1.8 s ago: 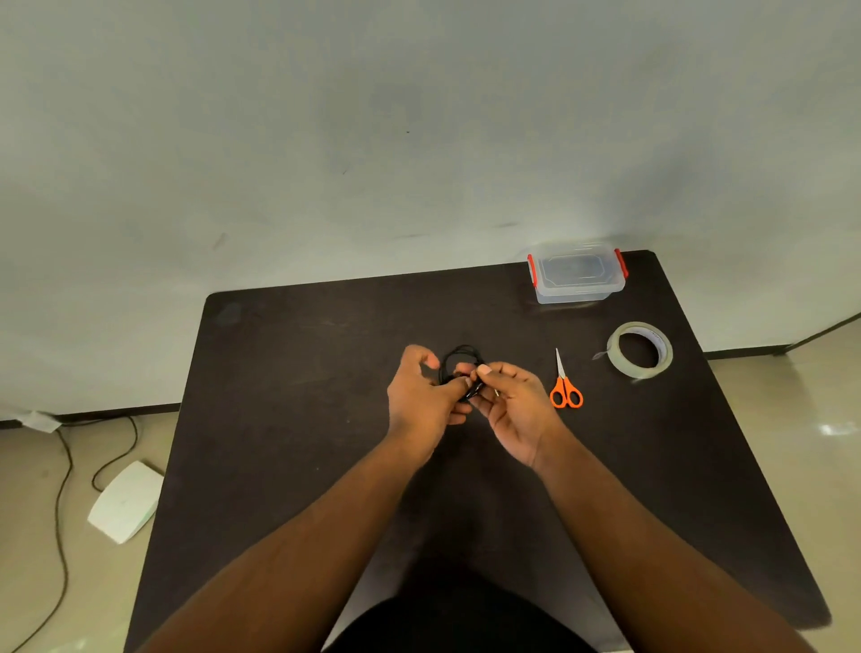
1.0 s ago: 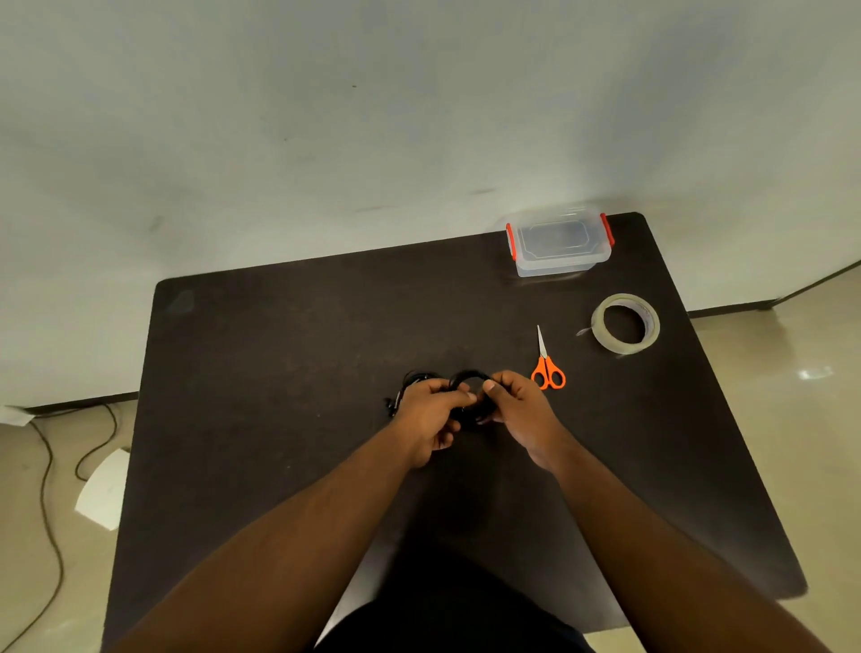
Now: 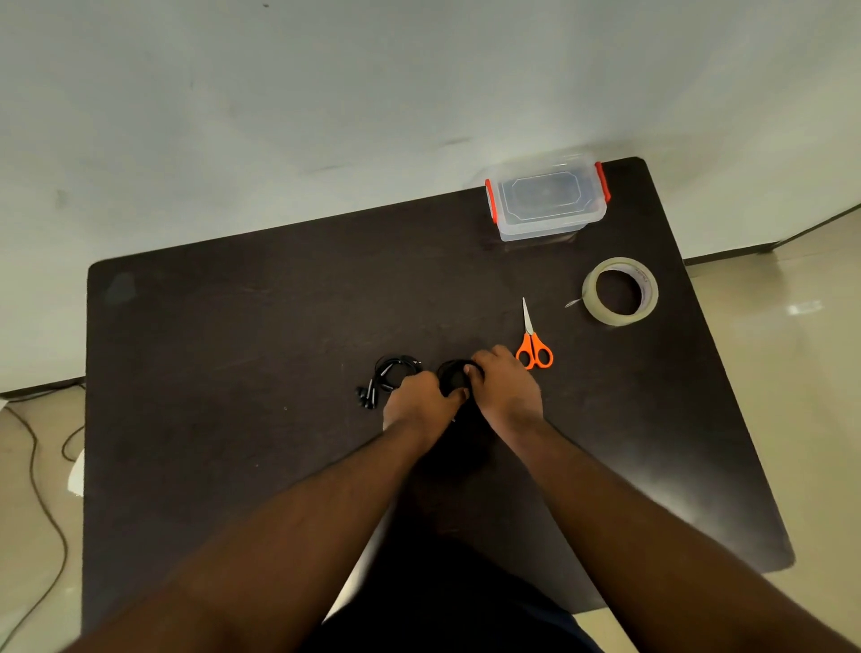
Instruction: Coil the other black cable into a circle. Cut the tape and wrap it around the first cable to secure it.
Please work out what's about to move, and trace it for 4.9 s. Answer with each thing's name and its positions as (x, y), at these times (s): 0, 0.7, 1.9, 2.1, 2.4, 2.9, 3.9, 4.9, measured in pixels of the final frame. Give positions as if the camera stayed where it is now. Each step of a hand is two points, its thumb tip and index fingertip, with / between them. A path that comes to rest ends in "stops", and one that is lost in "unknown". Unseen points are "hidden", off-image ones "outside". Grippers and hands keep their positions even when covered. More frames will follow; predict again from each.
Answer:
black earphone cable: (457, 378) (455, 381) (460, 340) (459, 339) (470, 360) stops
roll of clear tape: (619, 292) (619, 292) (619, 292) (619, 292) (619, 292) (619, 292) (620, 290) (467, 423)
left hand: (465, 386)/(441, 398) (456, 389)/(429, 400) (445, 347)/(454, 346) (446, 348)/(468, 341) (449, 370)/(459, 366) (449, 375)/(475, 356) (572, 317)/(566, 282) (320, 438)/(334, 440)
right hand: (471, 362)/(473, 369) (470, 371)/(475, 358) (480, 344)/(475, 331) (498, 355)/(477, 345) (501, 392)/(478, 378) (495, 409)/(479, 374) (595, 316)/(600, 299) (492, 458)/(499, 440)

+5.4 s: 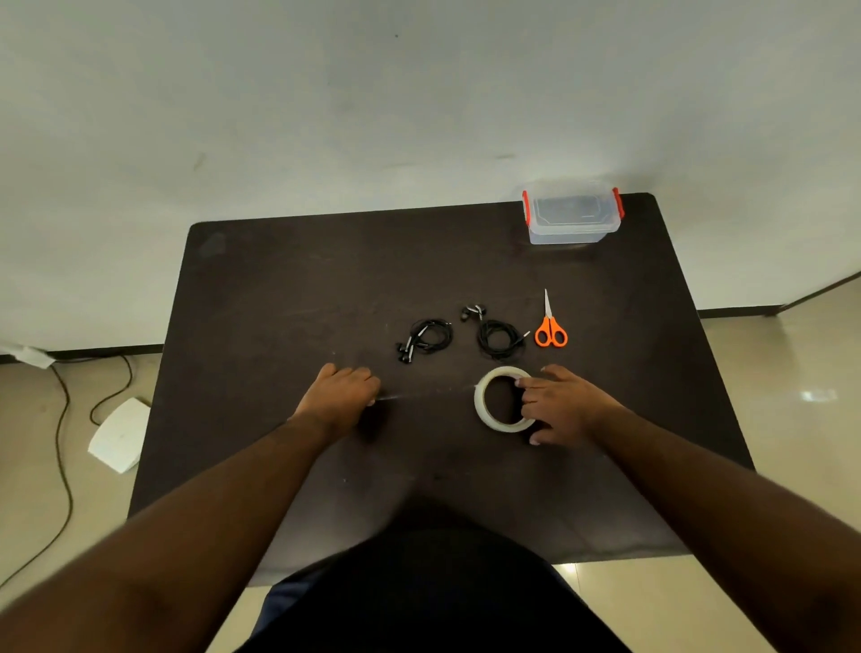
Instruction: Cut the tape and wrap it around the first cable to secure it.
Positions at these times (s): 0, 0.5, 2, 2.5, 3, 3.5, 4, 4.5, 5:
orange-handled scissors: (549, 324) (549, 322) (431, 386) (410, 393) (411, 397) (409, 403) (422, 432) (426, 437) (426, 437)
piece of clear tape: hidden hidden hidden hidden hidden (382, 386) (356, 408) (374, 391) (406, 368)
left hand: (364, 395)/(373, 396) (377, 389)/(371, 392) (368, 378)/(378, 366) (370, 389)/(378, 364) (368, 382)/(375, 374) (359, 383)/(369, 387) (349, 381)/(352, 377) (380, 366)/(377, 351) (409, 337)/(410, 325)
right hand: (531, 438)/(522, 418) (556, 333)/(558, 350) (428, 357)/(422, 429) (407, 369)/(403, 435) (406, 379)/(404, 436) (403, 395)/(407, 424) (423, 448)/(438, 450) (389, 368)/(391, 343) (404, 357)/(398, 357)

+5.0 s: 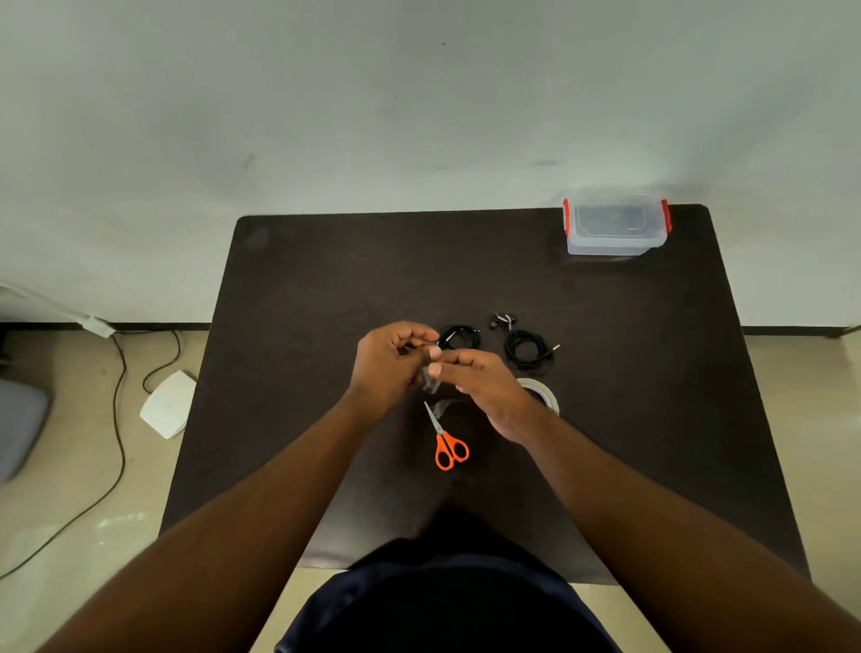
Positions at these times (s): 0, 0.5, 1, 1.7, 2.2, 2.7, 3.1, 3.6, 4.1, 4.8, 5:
black earphone cable: (526, 347) (526, 347) (528, 347) (537, 351) (515, 304) (509, 315) (506, 316) (495, 321) (489, 321) (502, 332) (502, 332)
piece of clear tape: (430, 378) (478, 376) (582, 336) (564, 326) (557, 317) (522, 328) (514, 333) (499, 321) (485, 330) hidden hidden
left hand: (436, 347)/(437, 336) (445, 346)/(448, 336) (501, 356)/(515, 342) (510, 360)/(521, 356) (504, 291)/(516, 302) (507, 298)/(517, 294) (507, 306)/(518, 291) (499, 310)/(497, 307) (481, 300)/(490, 308) (499, 319)/(527, 311) (496, 322)/(520, 309)
right hand: (429, 368)/(423, 367) (473, 378)/(478, 374) (576, 333)/(585, 337) (558, 326)/(564, 325) (553, 316)/(558, 317) (511, 316)/(513, 326) (504, 313)/(497, 322) (495, 326)/(485, 319) (488, 313)/(483, 324) (514, 309)/(510, 326) (513, 314)/(516, 334)

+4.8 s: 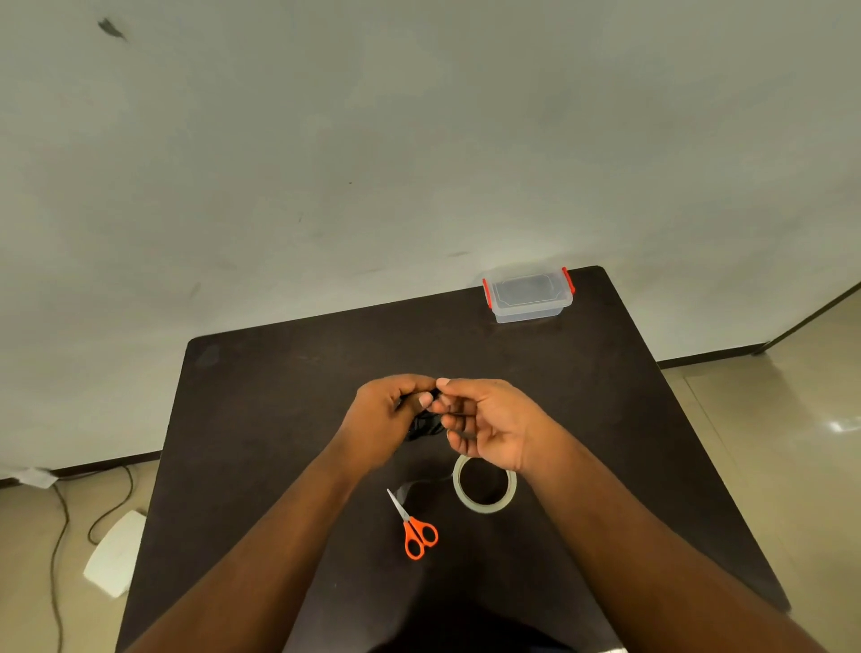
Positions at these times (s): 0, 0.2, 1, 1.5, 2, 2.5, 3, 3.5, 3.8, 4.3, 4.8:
black earphone cable: (433, 407) (434, 407) (426, 398) (431, 411) (435, 421) (434, 403) (428, 397) (425, 401) (420, 390) (424, 385) (416, 390)
piece of clear tape: hidden hidden (436, 391) (433, 381) (430, 372) (427, 363) (429, 361) (420, 359) (416, 366) stops
left hand: (426, 396)/(448, 384) (425, 399)/(442, 384) (406, 386)/(417, 377) (421, 397)/(434, 389) (435, 399)/(438, 400) (416, 378)/(417, 387) (422, 364)/(427, 377) (423, 370)/(428, 382) (394, 377)/(406, 325) (405, 357)/(412, 370) (414, 371)/(422, 383)
right hand: (435, 385)/(434, 401) (435, 389)/(440, 408) (450, 394)/(440, 352) (427, 382)/(424, 378) (432, 385)/(435, 385) (442, 375)/(454, 363) (426, 386)/(438, 339) (439, 385)/(422, 366) (430, 366)/(414, 353) (434, 362)/(413, 351) (427, 373)/(429, 360)

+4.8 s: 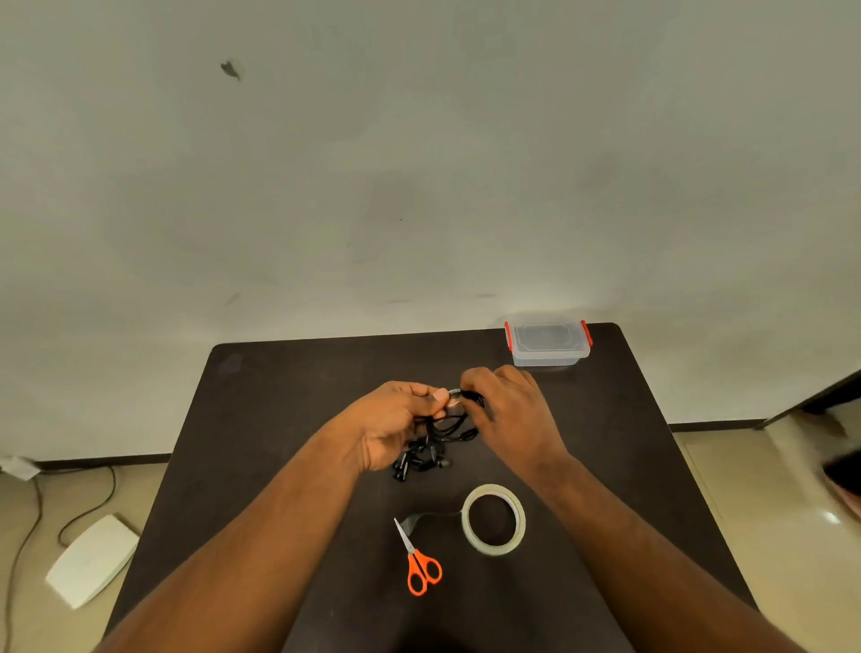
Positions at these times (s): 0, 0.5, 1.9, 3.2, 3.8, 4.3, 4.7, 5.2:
black earphone cable: (451, 417) (448, 429) (470, 443) (469, 421) (474, 430) (476, 425) (482, 427) (519, 421)
piece of clear tape: (453, 394) (453, 402) (475, 407) (465, 396) (467, 402) (475, 397) (484, 415) (528, 415)
left hand: (451, 398)/(460, 410) (450, 402)/(450, 412) (473, 412)/(477, 407) (445, 403)/(458, 395) (464, 395)/(477, 407) (478, 400)/(481, 404) (468, 404)/(482, 410) (494, 437)/(505, 387)
right hand: (461, 403)/(465, 390) (457, 413)/(454, 406) (469, 420)/(479, 412) (467, 406)/(463, 385) (482, 404)/(473, 392) (480, 400)/(477, 399) (485, 420)/(478, 414) (533, 418)/(529, 425)

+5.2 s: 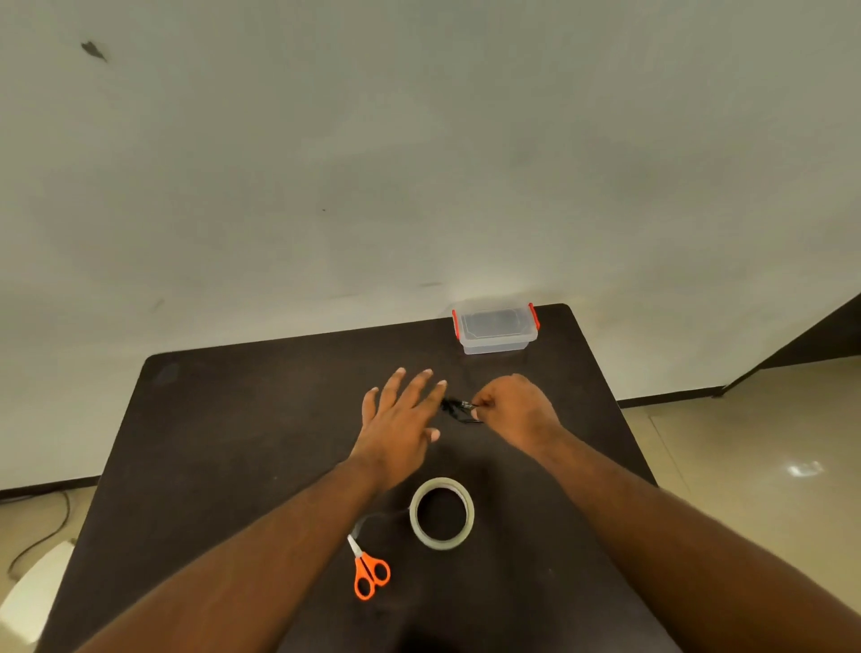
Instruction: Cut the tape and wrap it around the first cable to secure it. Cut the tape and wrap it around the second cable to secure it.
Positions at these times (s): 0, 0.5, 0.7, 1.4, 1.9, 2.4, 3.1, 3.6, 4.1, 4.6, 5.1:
black earphone cable: (463, 411) (503, 435) (508, 441) stops
roll of clear tape: (441, 513) (441, 513) (441, 513) (437, 510) (437, 500) (431, 492) stops
orange-handled scissors: (366, 567) (366, 567) (366, 567) (366, 567) (366, 567) (366, 567) (399, 602) (393, 548) (378, 532) (374, 555) (378, 562)
piece of clear tape: (467, 405) (478, 425) (483, 432) (497, 455) stops
left hand: (432, 430)/(442, 378) (373, 503)/(389, 465) (369, 529)/(373, 490) (354, 517)/(354, 512) (354, 512)/(362, 503) (351, 541)/(356, 546) (344, 525)/(355, 527) (341, 519)/(354, 520) (337, 516)/(346, 518) (318, 510)/(330, 508) (320, 508)/(321, 502)
right hand: (472, 407)/(469, 414) (503, 457)/(502, 445) (475, 464)/(477, 462) (416, 511)/(429, 512) (439, 532)/(447, 531) (418, 538)/(419, 502) (413, 619)/(423, 609) (385, 521)/(390, 592) (372, 505)/(375, 571) (364, 572)/(388, 588) (398, 575)/(408, 579)

